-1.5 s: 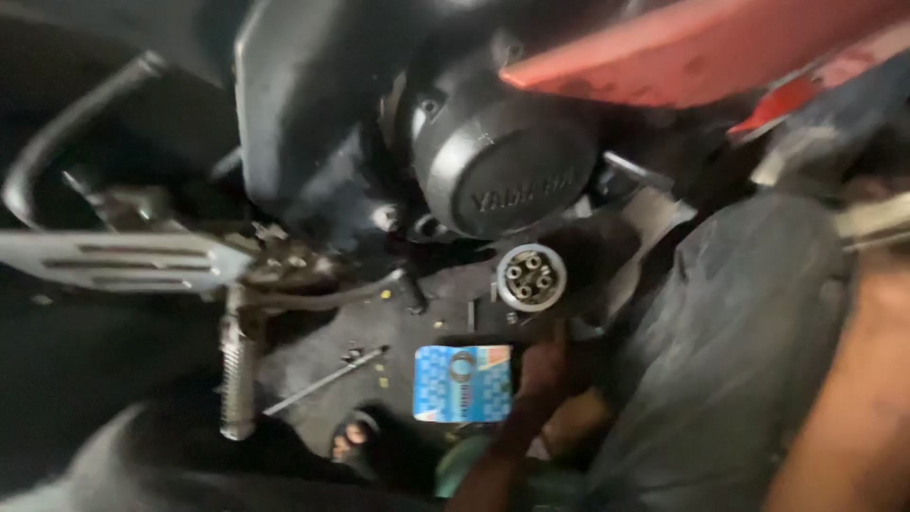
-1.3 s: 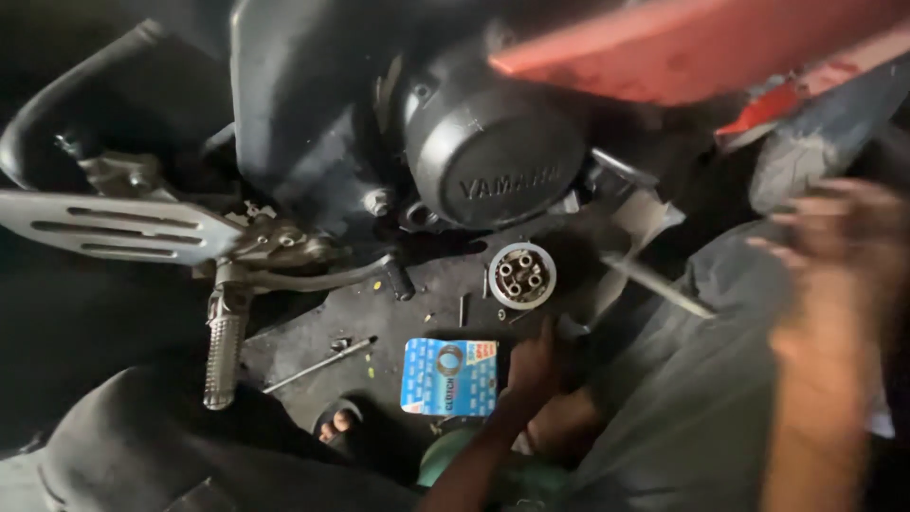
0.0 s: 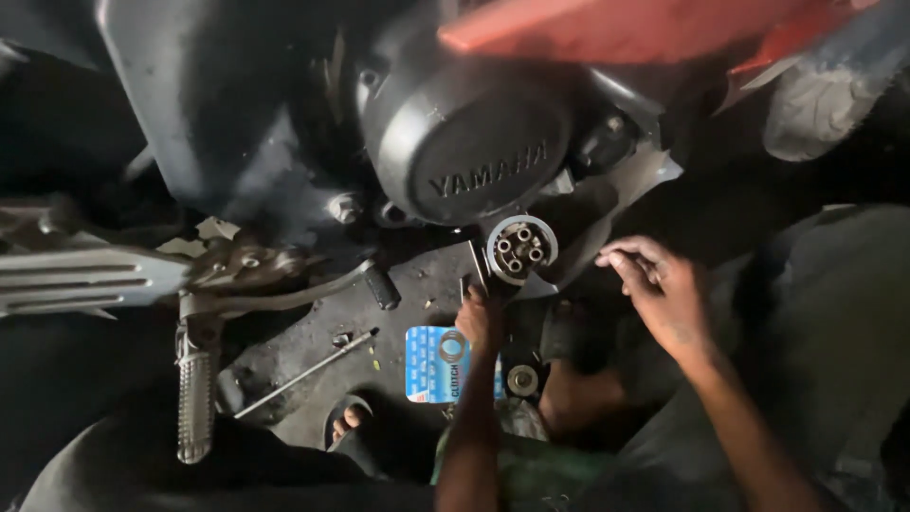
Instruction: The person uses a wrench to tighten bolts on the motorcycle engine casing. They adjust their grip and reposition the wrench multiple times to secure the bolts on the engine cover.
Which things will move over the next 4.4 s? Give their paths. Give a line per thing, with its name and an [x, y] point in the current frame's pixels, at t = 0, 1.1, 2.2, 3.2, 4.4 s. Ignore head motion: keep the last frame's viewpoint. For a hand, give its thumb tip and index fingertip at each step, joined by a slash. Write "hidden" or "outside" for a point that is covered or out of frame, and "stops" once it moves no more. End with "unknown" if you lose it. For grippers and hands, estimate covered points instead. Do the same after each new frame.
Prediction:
metal offset ring wrench: hidden [464, 295] [514, 210] [519, 218] [515, 210]
left hand: [483, 293]/[481, 301] [471, 307]/[485, 311] [486, 274]/[481, 268] [506, 273]/[493, 270] [495, 268]/[483, 269]
right hand: [611, 260]/[604, 254] [460, 326]/[458, 266] [510, 208]/[506, 214] [505, 234]/[507, 233] [507, 214]/[506, 218]

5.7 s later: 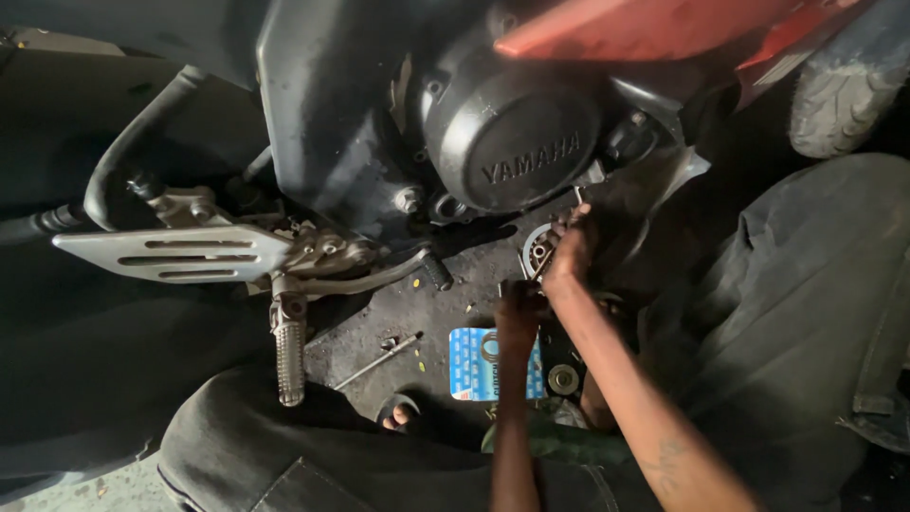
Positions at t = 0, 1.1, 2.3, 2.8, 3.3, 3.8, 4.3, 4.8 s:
metal offset ring wrench: [556, 242] [519, 245] [549, 240] [552, 241] [555, 245] [559, 243] stops
left hand: [531, 295]/[536, 285] [496, 254]/[470, 222] [514, 287]/[512, 267] [525, 288]/[526, 276] [534, 293]/[534, 281] [537, 292]/[541, 280] [537, 298]/[537, 281] [533, 293]/[534, 274]
right hand: [587, 206]/[569, 212] [583, 200]/[570, 179] [593, 192]/[574, 216] [590, 200]/[574, 209] [585, 198]/[570, 207] [597, 190]/[578, 199] [579, 194]/[590, 188] [596, 177]/[579, 183]

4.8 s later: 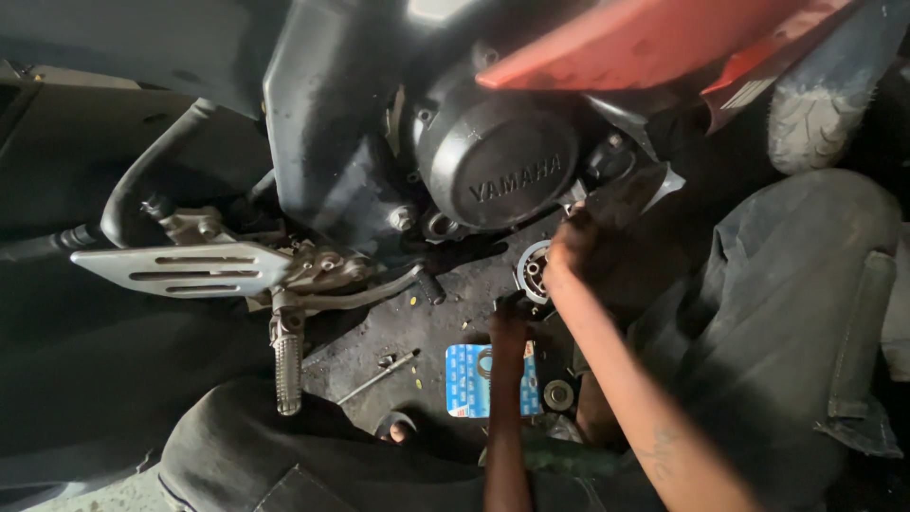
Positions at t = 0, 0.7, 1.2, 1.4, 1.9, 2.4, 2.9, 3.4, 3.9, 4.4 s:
metal offset ring wrench: [549, 256] [559, 258] [550, 256] [555, 257] [552, 262] [506, 251] [498, 244] [511, 253] [537, 265] [543, 264]
left hand: [524, 309]/[525, 292] [531, 295]/[552, 289] [527, 299]/[537, 293] [535, 302]/[546, 298] [542, 308]/[543, 303] [445, 281]/[467, 298] [444, 263]/[447, 269] [472, 283]/[474, 285] [514, 302]/[520, 301] [515, 314]/[526, 295]
right hand: [582, 203]/[567, 207] [578, 204]/[568, 212] [568, 204]/[567, 214] [569, 206]/[568, 214] [571, 207]/[568, 214] [564, 209]/[560, 212] [556, 215]/[535, 209] [563, 216]/[545, 215] [554, 218]/[549, 231] [558, 216]/[558, 229]

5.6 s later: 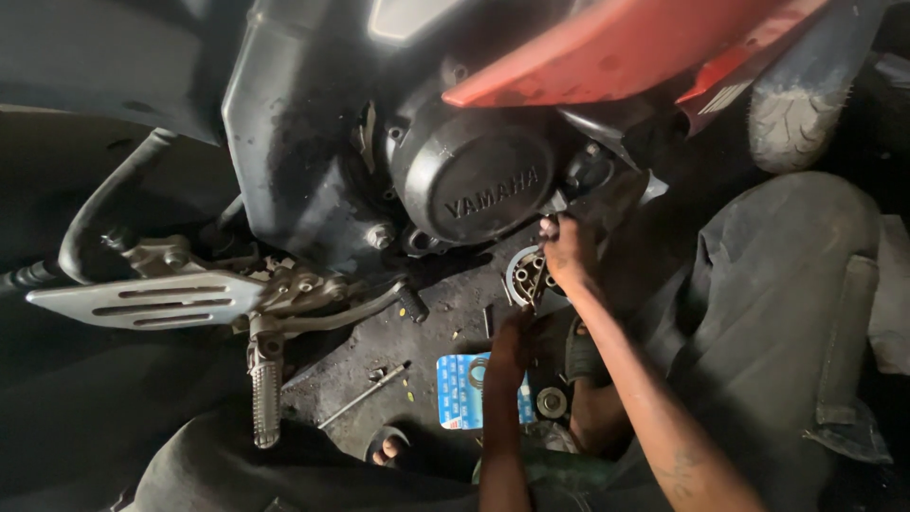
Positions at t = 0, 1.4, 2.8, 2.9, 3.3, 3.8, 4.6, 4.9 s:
metal offset ring wrench: [539, 273] [490, 258] [541, 273] [536, 275] [543, 278] [541, 269] [488, 261] [519, 277]
left hand: [518, 315]/[531, 305] [434, 278]/[448, 288] [518, 324]/[524, 306] [517, 324]/[523, 304] [525, 318]/[537, 309] [529, 310]/[523, 307] [438, 294]/[450, 310] [487, 314]/[502, 323]
right hand: [544, 229]/[547, 225] [546, 233]/[525, 235] [543, 226]/[550, 228] [546, 223]/[554, 226] [544, 223]/[553, 223] [544, 221]/[547, 227] [535, 220]/[526, 230] [535, 223]/[530, 231]

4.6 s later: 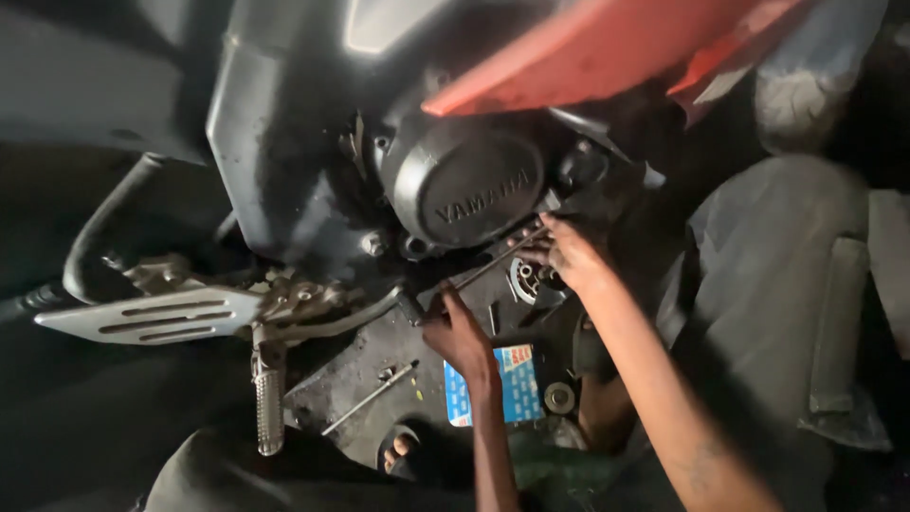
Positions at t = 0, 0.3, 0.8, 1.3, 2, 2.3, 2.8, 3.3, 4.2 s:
metal offset ring wrench: [495, 260] [526, 276] [566, 265] [563, 271] [552, 266] [558, 269] [538, 256] [535, 267] [540, 256]
left hand: [446, 292]/[458, 308] [495, 314]/[511, 323] [532, 306]/[545, 302] [540, 312]/[550, 298] [520, 288]/[530, 309] [535, 292]/[547, 299] [489, 283]/[488, 290] [501, 289]/[510, 308] [474, 269]/[482, 286]
right hand: [541, 221]/[532, 231] [540, 223]/[536, 231] [584, 210]/[581, 223] [577, 220]/[577, 222] [584, 201]/[570, 223] [584, 201]/[573, 221] [587, 198]/[576, 218] [569, 212]/[554, 228] [594, 225]/[558, 234]

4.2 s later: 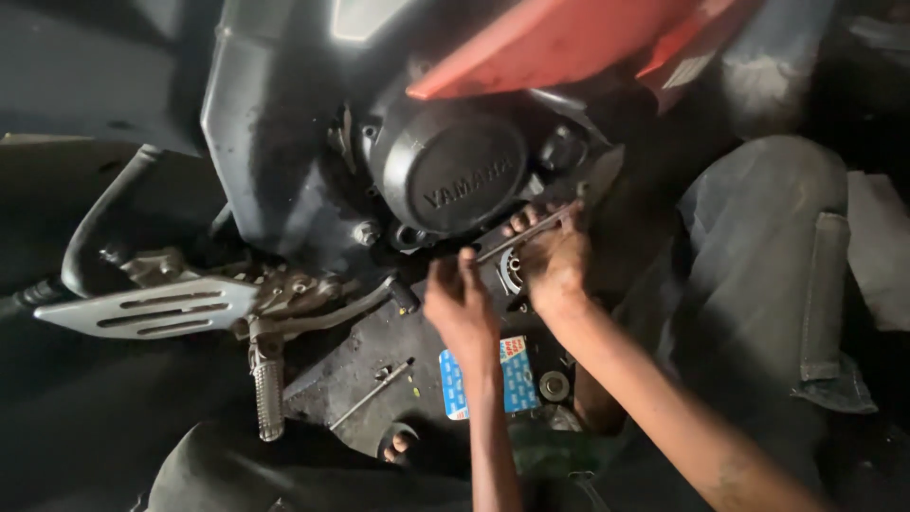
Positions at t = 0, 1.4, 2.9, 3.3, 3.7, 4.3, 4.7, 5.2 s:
metal offset ring wrench: [523, 236] [579, 200] [580, 193] [574, 197] [594, 206] [586, 174] [593, 172] [555, 274]
left hand: [456, 252]/[467, 270] [569, 279]/[540, 250] [535, 242]/[523, 225] [466, 257]/[460, 241] [360, 292]/[361, 275] [393, 265]/[394, 253] [426, 80]/[309, 11] [443, 121]/[385, 117]
right hand: [577, 201]/[541, 213] [587, 169]/[576, 203] [591, 157]/[581, 199] [557, 179]/[563, 204] [572, 200]/[575, 222] [567, 176]/[572, 203] [577, 172]/[577, 184] [534, 272]/[551, 296]

